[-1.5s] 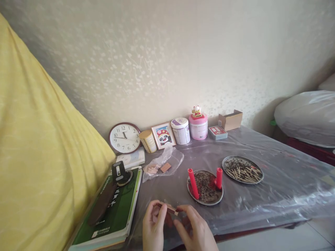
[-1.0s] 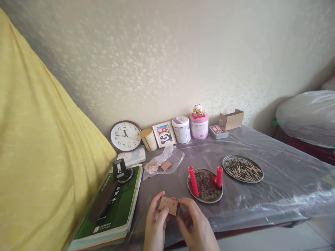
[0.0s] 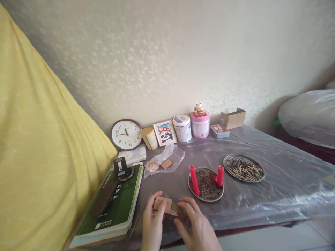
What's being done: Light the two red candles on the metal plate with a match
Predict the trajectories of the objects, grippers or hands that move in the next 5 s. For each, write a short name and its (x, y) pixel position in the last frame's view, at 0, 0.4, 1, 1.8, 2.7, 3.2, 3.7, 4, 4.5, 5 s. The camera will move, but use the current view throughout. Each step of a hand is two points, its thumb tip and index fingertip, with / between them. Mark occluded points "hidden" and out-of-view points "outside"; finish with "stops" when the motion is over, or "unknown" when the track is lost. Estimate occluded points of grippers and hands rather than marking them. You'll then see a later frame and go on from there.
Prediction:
small brown matchbox: (164, 206) (168, 208) (170, 209) (169, 209) (180, 207) (171, 200) (167, 198) (174, 206) (178, 212) (179, 208)
wooden match: hidden hidden hidden (178, 207) (183, 201) (182, 202) (180, 205) (177, 210) (183, 205) (186, 202)
left hand: (165, 200)/(162, 193) (172, 202)/(167, 195) (173, 205)/(170, 197) (169, 202)/(166, 194) (182, 213)/(182, 203) (170, 201)/(176, 196) (166, 199)/(169, 192) (175, 210)/(175, 197) (179, 217)/(175, 194) (181, 216)/(181, 207)
right hand: (182, 218)/(176, 208) (184, 215)/(177, 216) (186, 213)/(180, 218) (185, 208)/(185, 216) (189, 204)/(185, 209) (187, 204)/(186, 211) (186, 207)/(183, 208) (181, 213)/(178, 216) (185, 206)/(182, 214) (187, 202)/(185, 212)

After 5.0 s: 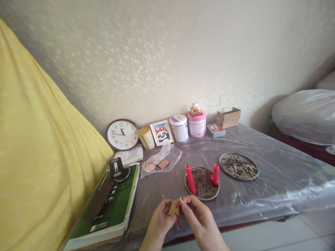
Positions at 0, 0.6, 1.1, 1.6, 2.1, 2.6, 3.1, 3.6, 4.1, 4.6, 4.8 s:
small brown matchbox: (175, 208) (175, 208) (170, 203) (172, 204) (173, 205) (172, 206) (160, 201) (172, 211) (169, 208) (172, 212) (162, 206)
wooden match: (182, 202) (182, 199) (187, 194) (192, 194) (187, 197) (180, 208) (186, 196) (183, 201) (182, 204) (182, 211) (185, 198)
left hand: (177, 215)/(177, 206) (174, 214)/(176, 206) (165, 207)/(173, 202) (167, 209)/(174, 204) (169, 210)/(175, 204) (171, 213)/(175, 207) (156, 205)/(163, 202) (170, 223)/(175, 210) (166, 216)/(171, 207) (173, 224)/(175, 210) (163, 215)/(165, 204)
right hand: (182, 201)/(180, 211) (184, 200)/(183, 207) (189, 196)/(188, 199) (190, 198)/(191, 192) (192, 197)/(189, 200) (185, 213)/(181, 213) (190, 196)/(188, 198) (188, 208)/(183, 209) (189, 208)/(187, 208) (186, 217)/(181, 217) (190, 198)/(188, 200)

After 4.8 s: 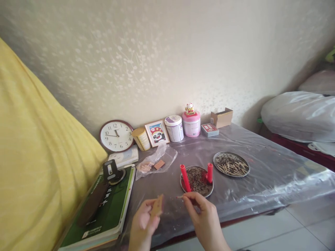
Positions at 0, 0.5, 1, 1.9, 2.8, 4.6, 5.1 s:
small brown matchbox: (158, 206) (165, 209) (165, 206) (169, 217) (168, 219) hidden (139, 201)
wooden match: (181, 197) (177, 212) (181, 199) (172, 222) (178, 223) (184, 198) (184, 202)
left hand: (158, 216)/(161, 205) (165, 215)/(168, 207) (169, 213)/(162, 200) (163, 212)/(179, 220) (169, 235)/(172, 211) unknown
right hand: (185, 197)/(183, 199) (185, 216)/(180, 217) (186, 195)/(184, 203) (177, 220)/(173, 227) (185, 229)/(181, 231) (191, 195)/(189, 202) (190, 199)/(189, 206)

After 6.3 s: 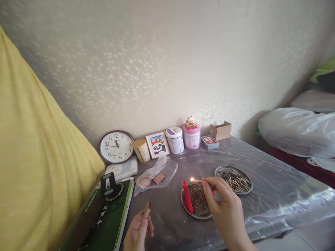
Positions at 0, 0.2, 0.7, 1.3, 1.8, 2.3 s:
wooden match: (197, 181) (195, 180) (191, 179) (189, 179) (189, 179) (200, 175)
right hand: (205, 183)/(202, 184) (202, 182)/(200, 184) (198, 178)/(197, 183) (195, 178)/(194, 182) (196, 179)/(194, 184) (208, 175)/(206, 179)

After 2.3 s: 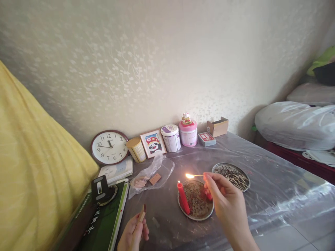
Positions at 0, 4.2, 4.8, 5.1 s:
small brown matchbox: (142, 214) hidden hidden (157, 229)
right hand: (205, 176)/(203, 180) (232, 163)/(235, 166) (209, 214)/(203, 222) (180, 225)/(169, 243)

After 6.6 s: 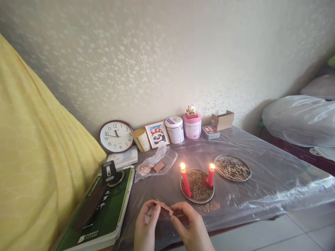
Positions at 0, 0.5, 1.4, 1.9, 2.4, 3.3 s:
small brown matchbox: (164, 207) (163, 212) (159, 217) (161, 218) (160, 217) (163, 210)
wooden match: hidden hidden hidden (171, 224) (172, 218) (179, 199)
right hand: (171, 216)/(170, 210) (169, 214)/(171, 224) (175, 225)/(169, 231) (178, 226)/(172, 235) (181, 217)/(176, 222) (181, 203)/(180, 208)

